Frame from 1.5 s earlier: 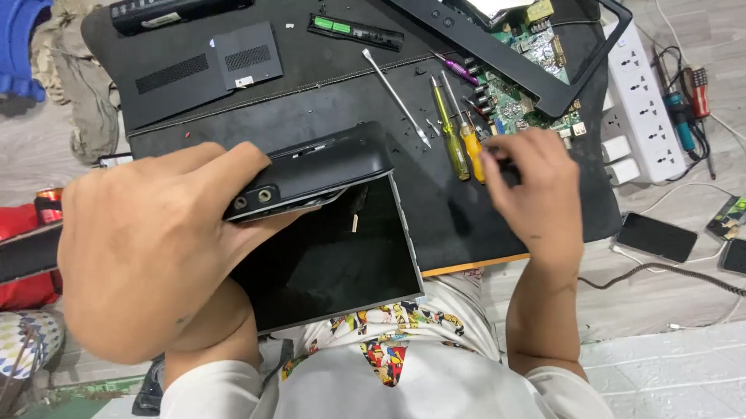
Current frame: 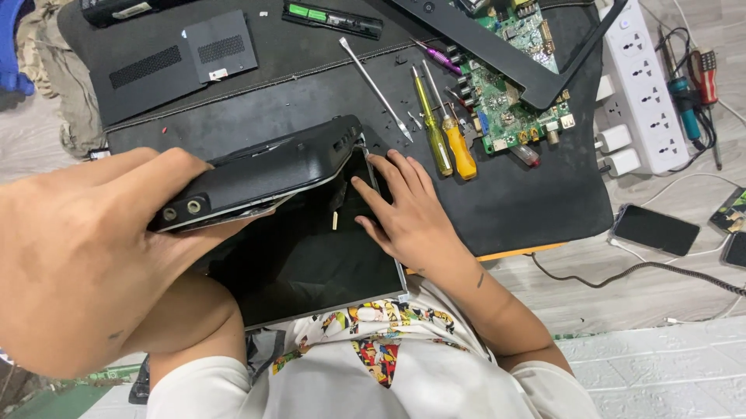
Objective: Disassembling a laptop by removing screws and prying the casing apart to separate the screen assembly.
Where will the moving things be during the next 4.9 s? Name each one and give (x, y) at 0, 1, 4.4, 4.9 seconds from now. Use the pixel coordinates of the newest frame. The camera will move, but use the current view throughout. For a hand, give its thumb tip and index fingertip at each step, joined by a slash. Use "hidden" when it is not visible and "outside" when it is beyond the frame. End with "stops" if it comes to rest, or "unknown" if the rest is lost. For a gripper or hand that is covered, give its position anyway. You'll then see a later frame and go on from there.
left hand: (239, 206)/(196, 180) (257, 194)/(167, 202) unknown
right hand: (361, 217)/(356, 177) (377, 93)/(356, 71) (325, 115)/(327, 107) (320, 110)/(324, 107)

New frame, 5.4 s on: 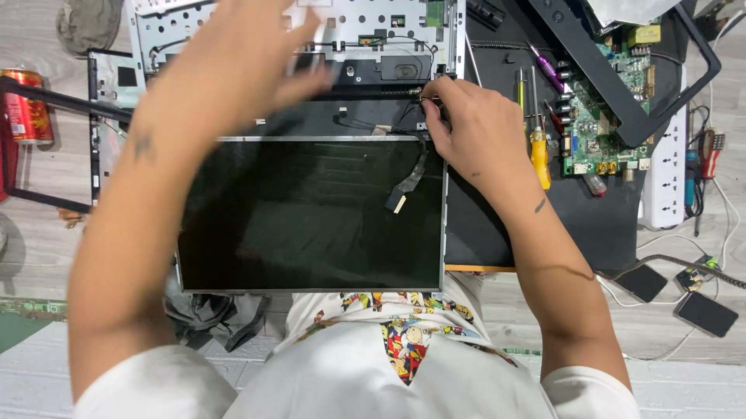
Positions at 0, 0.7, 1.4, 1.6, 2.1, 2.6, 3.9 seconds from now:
laptop LCD panel: (310, 214) (310, 214) (310, 214) (310, 214) (310, 214) (310, 214) (328, 204)
left hand: (324, 76)/(313, 30) (372, 265)/(375, 256) (374, 252)/(377, 246) (376, 249)/(380, 243) (376, 251)/(379, 245) (376, 248)/(379, 242) (220, 211)/(176, 186)
right hand: (433, 104)/(432, 97) (434, 110)/(438, 102) (451, 108)/(441, 102) (446, 120)/(435, 113) (432, 118)/(438, 112) (499, 137)/(503, 127) (456, 197)/(466, 174)

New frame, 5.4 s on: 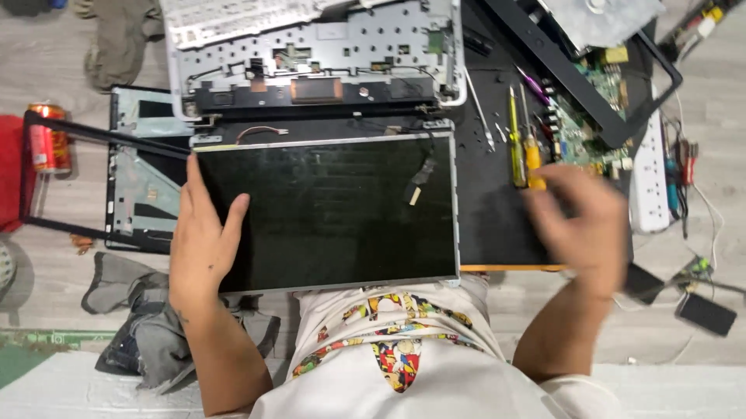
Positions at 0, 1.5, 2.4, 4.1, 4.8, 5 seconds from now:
laptop LCD panel: (326, 212) (327, 199) (314, 202) (326, 202) stops
small table with black mat: (478, 169) (483, 190) (467, 181) (480, 165) stops
silver metal plate: (600, 20) hidden hidden (593, 33) (662, 24) (621, 36)
left hand: (243, 198)/(189, 159) (232, 178)/(207, 166) (221, 172)/(199, 159) (228, 166)/(198, 151) stops
right hand: (534, 197)/(539, 174) (637, 210)/(626, 203) (611, 233)/(602, 212) (563, 57)/(610, 15) (625, 35)/(657, 50) (601, 48)/(640, 48)

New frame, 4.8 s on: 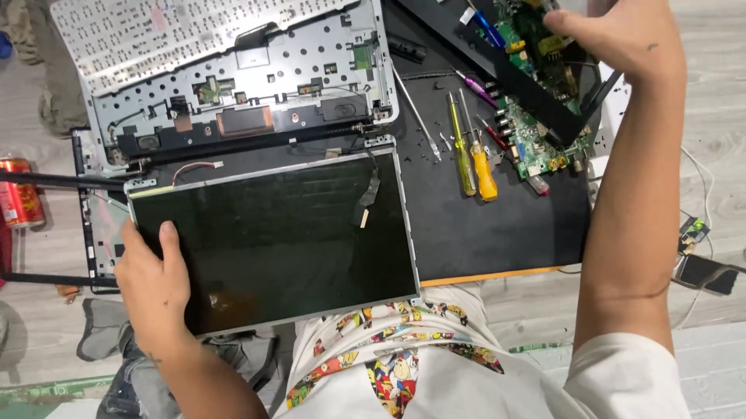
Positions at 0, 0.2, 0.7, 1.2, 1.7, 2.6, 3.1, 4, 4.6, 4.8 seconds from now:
laptop LCD panel: (280, 242) (276, 239) (278, 234) (269, 226) (260, 212) (267, 235) (262, 244) (251, 238) stops
small table with black mat: (431, 175) (431, 175) (431, 175) (431, 170) (446, 202) (442, 219) (430, 211) (405, 192) (387, 181) (364, 184)
silver metal plate: (589, 7) (551, 24) hidden hidden hidden hidden hidden outside stops
left hand: (165, 230)/(136, 219) (165, 226)/(130, 216) (166, 231)/(133, 221) (148, 218)/(123, 216) (143, 224)/(118, 219) (151, 243)/(126, 239) (135, 246)/(105, 240) (120, 227)/(92, 224) (124, 232)/(92, 213) (130, 240)/(93, 215)
right hand: (556, 22)/(592, 32) (535, 38)/(576, 30) (609, 82)/(633, 48) (566, 233)/(555, 197) (544, 215)/(543, 180) (531, 203)/(522, 190) (622, 192)/(603, 184) (555, 208)/(557, 175) (569, 186)/(578, 168) (605, 169)/(625, 156)

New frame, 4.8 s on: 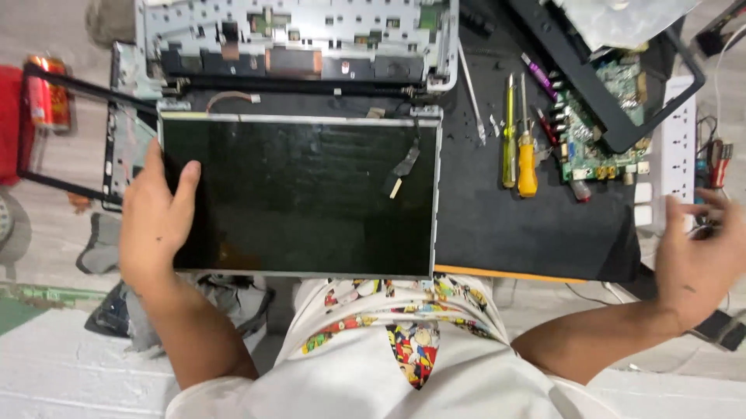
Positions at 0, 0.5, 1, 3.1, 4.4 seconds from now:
laptop base with exposed metal chassis: (295, 35) (295, 35) (307, 18) hidden (309, 33)
laptop LCD panel: (301, 196) (313, 189) (313, 189) (317, 191) (318, 180)
left hand: (190, 170)/(159, 139) (312, 131)/(308, 81) (419, 65)/(424, 59) (370, 136)/(374, 128) (343, 98)/(342, 90)
right hand: (671, 204)/(697, 195) (582, 101)/(577, 88) (456, 22)/outside unknown

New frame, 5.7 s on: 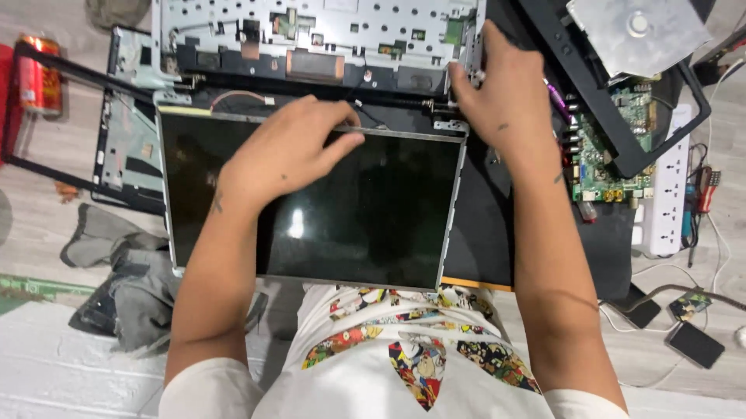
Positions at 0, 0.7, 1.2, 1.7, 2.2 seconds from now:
laptop base with exposed metal chassis: (317, 37) (311, 60) (322, 73) stops
laptop LCD panel: (312, 200) (314, 207) (313, 201) (311, 204) (321, 214)
right hand: (460, 69)/(482, 34) (453, 69)/(472, 38) (388, 284)/(381, 226) (388, 286)/(377, 250) (388, 286)/(373, 255)

